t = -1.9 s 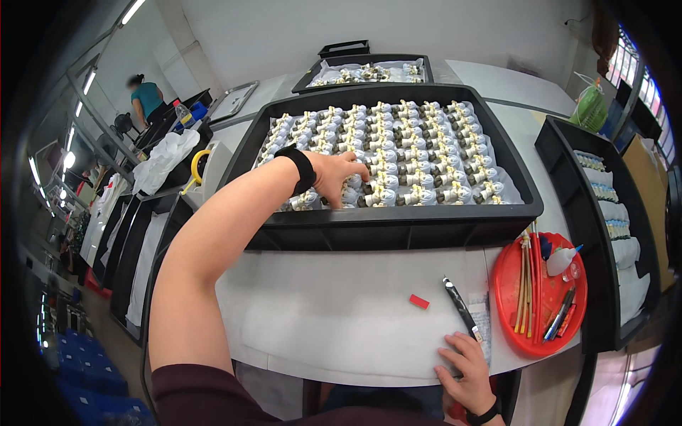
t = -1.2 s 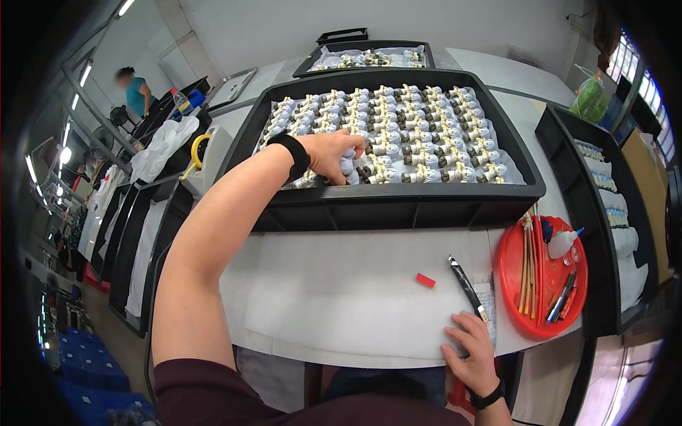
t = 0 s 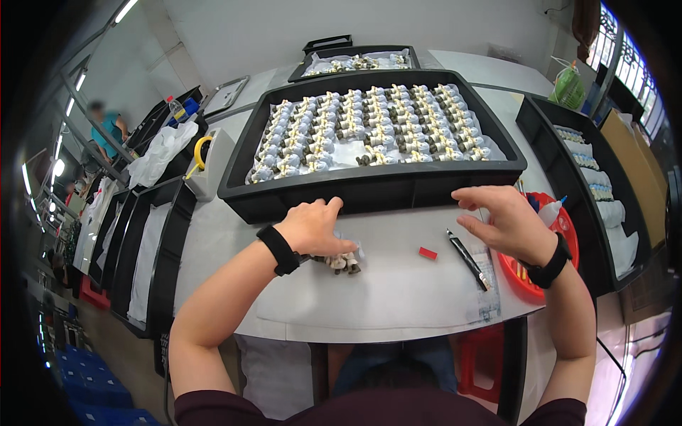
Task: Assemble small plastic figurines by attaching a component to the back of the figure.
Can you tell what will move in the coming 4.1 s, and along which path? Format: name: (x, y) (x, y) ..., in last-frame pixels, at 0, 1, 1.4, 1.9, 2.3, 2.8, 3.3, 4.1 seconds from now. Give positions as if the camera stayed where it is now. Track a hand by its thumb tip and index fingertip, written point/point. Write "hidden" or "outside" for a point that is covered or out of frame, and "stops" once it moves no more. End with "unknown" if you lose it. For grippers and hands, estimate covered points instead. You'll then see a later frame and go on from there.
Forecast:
bunch of blue-haired figurines: (351, 124) (357, 126) (360, 128) (333, 117) (282, 261) (290, 255) stops
bunch of blue-haired figurines: (379, 154) (377, 165) (379, 167) (382, 163) (378, 165) (383, 148) (382, 155) (394, 137)
left hand: (348, 241)/(333, 208) (347, 139)/(365, 114) (347, 139)/(364, 117) (317, 127)/(334, 101) (268, 261)/(277, 237) (292, 160)/(306, 126) (307, 176)/(332, 142) (307, 181)/(329, 152)
right hand: (465, 219)/(461, 197) (385, 169)/(364, 144) (379, 169)/(372, 148) (379, 168)/(376, 149) (370, 173)/(367, 155) (368, 159)/(361, 130) (374, 165)/(362, 146) (371, 131)/(357, 122)

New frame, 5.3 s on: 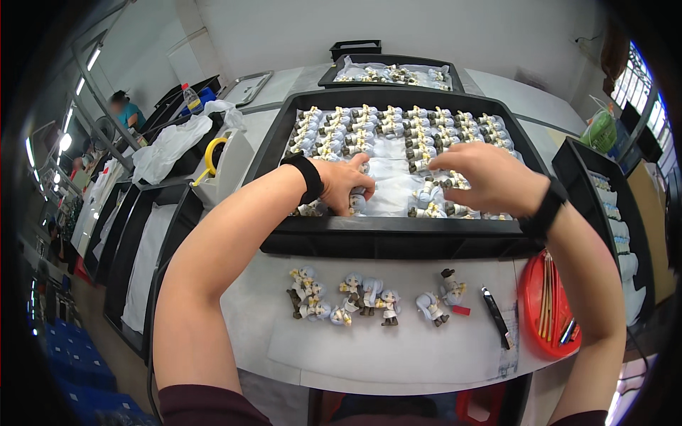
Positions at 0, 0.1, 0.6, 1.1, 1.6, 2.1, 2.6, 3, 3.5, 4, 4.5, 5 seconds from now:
bunch of blue-haired figurines: (358, 192) (362, 193) (351, 162) (370, 298) (371, 321) stops
bunch of blue-haired figurines: (428, 200) (428, 200) (430, 207) (437, 187) (421, 276) stops
blue-haired figurine: hidden hidden hidden hidden hidden (389, 316) (389, 316) (389, 316) (390, 316) (435, 353) (443, 358) (446, 358)
left hand: (340, 221)/(364, 198) (342, 222)/(366, 200) (339, 194)/(349, 150) (360, 337)/(372, 306) (403, 394)/(403, 390) (442, 417)/(445, 400) (445, 394)/(441, 401) (428, 390)/(428, 384) (428, 404)/(430, 401) (415, 367)/(421, 354) (432, 364)/(441, 341) (434, 365)/(443, 345)
right hand: (454, 194)/(437, 169) (451, 205)/(427, 173) (438, 217)/(428, 213) (446, 220)/(440, 188) (425, 322)/(434, 301) (472, 335)/(474, 325) (477, 320)/(468, 308) (461, 335)/(459, 315) (397, 342)/(402, 334) (454, 377)/(459, 368) (457, 380)/(458, 371) (458, 381)/(457, 374)

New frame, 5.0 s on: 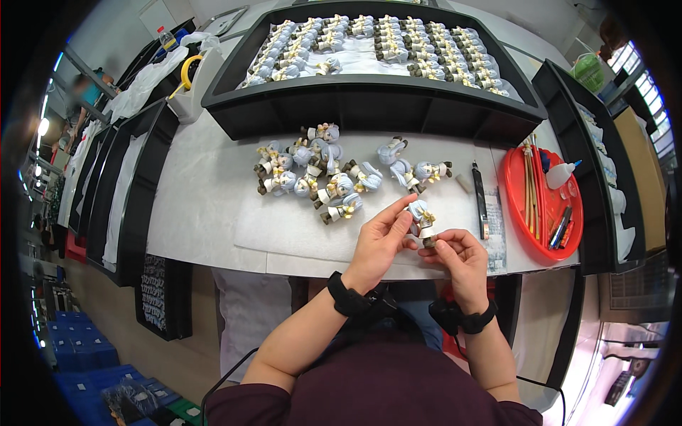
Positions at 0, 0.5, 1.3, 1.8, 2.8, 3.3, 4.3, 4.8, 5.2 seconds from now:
blue-haired figurine: (422, 222) (419, 221) (419, 220) (417, 221) (416, 223) (418, 223) (423, 216) (432, 213) (431, 209)
small red block: hidden hidden (467, 177) (448, 227) (438, 223) (442, 222) (454, 186) stops
left hand: (407, 216)/(415, 198) (417, 218)/(420, 197) (419, 223)/(420, 194) (420, 229)/(418, 196) (418, 234)/(419, 203) (419, 232)/(418, 201) (428, 220)/(426, 191) (440, 217)/(439, 185) (445, 212)/(439, 182)
right hand: (438, 243)/(437, 236) (435, 246)/(438, 236) (476, 174)/(472, 162) (446, 227)/(450, 209) (431, 225)/(450, 216) (437, 223)/(458, 217) (476, 179)/(484, 179) (543, 158)/(547, 155) (589, 153)/(585, 148)

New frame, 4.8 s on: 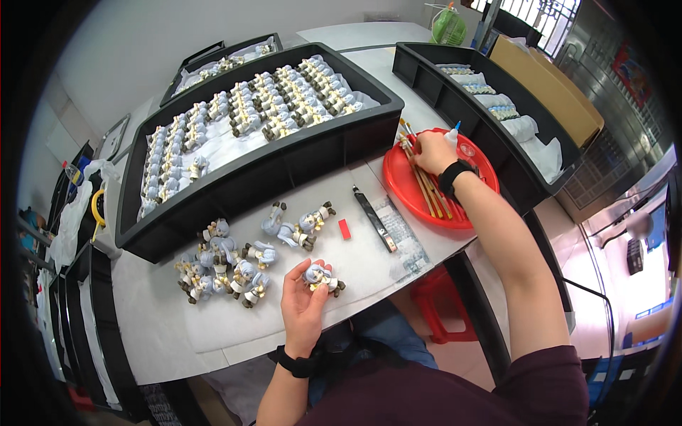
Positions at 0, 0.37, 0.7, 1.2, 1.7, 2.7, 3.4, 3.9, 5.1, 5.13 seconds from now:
blue-haired figurine: (323, 280) (323, 275) (323, 274) (322, 282) (313, 295) (309, 298) (312, 298) stops
white and gold figurine part on a stick: hidden (428, 110) (476, 135) (471, 142) (352, 286) (334, 300) stops
left hand: (324, 288)/(310, 261) (326, 281)/(310, 256) (324, 281)/(309, 256) (321, 290)/(307, 263) (315, 304)/(303, 276) (311, 304)/(300, 279) (312, 304)/(304, 279) stops
right hand: (415, 157)/(419, 151) (455, 128)/(450, 124) (492, 135)/(490, 135) (489, 141)/(488, 141) (372, 280)/(373, 278) (352, 294)/(352, 292) stops

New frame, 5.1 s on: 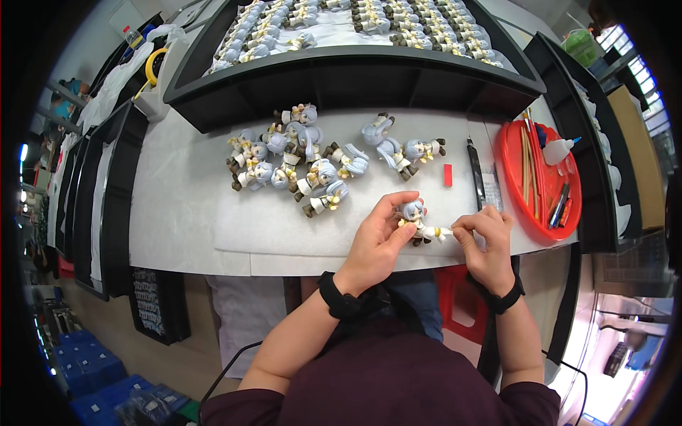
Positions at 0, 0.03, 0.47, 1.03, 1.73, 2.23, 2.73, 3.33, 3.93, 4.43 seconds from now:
blue-haired figurine: (413, 219) (413, 220) (413, 216) (430, 206) (424, 209) (409, 232) (403, 238) (252, 229) (263, 231) (250, 239)
white and gold figurine part on a stick: (437, 232) (437, 232) (434, 229) (543, 129) hidden hidden hidden (508, 123) stops
left hand: (414, 226)/(416, 193) (413, 226)/(416, 194) (412, 224)/(416, 192) (426, 212)/(427, 179) (424, 216)/(424, 181) (408, 240)/(414, 205) (402, 244)/(408, 211) (242, 232)/(242, 201) (254, 234)/(254, 204) (241, 241)/(239, 211)
right hand: (457, 230)/(459, 230) (457, 230)/(459, 230) (461, 227)/(463, 227) (564, 157)/(560, 151) (510, 96)/(513, 79) (299, 60)/(295, 37) (284, 55)/(288, 39) (339, 294)/(316, 257) (352, 315)/(336, 266) (356, 286)/(323, 248)

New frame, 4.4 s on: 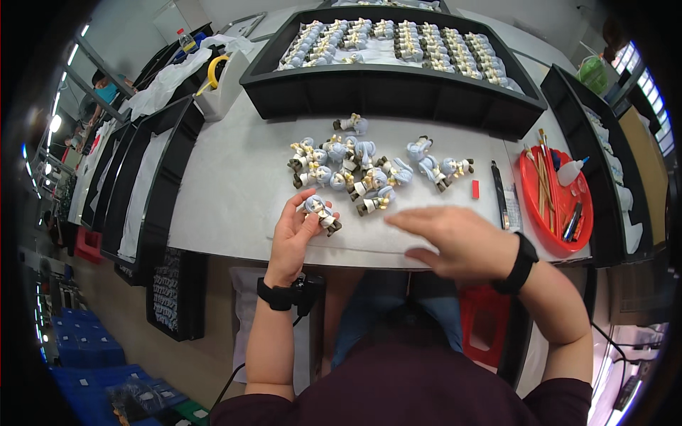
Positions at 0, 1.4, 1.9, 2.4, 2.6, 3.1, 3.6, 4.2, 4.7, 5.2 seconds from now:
blue-haired figurine: (321, 214) (330, 196) (459, 200) (453, 203) (451, 204) (452, 208) stops
black craft knife: (500, 195) (500, 195) (500, 195) (510, 185) (486, 215) (489, 235) stops
left hand: (315, 214)/(314, 191) (326, 197)/(324, 172) (455, 200)/(456, 179) (447, 197)/(451, 182) (445, 198)/(451, 183) (444, 201)/(452, 186) stops
right hand: (413, 248)/(392, 215) (385, 100)/(381, 75) (524, 172)/(525, 164) (519, 185)/(512, 163) (495, 210)/(491, 194) (466, 222)/(473, 210) (464, 222)/(473, 213) stops

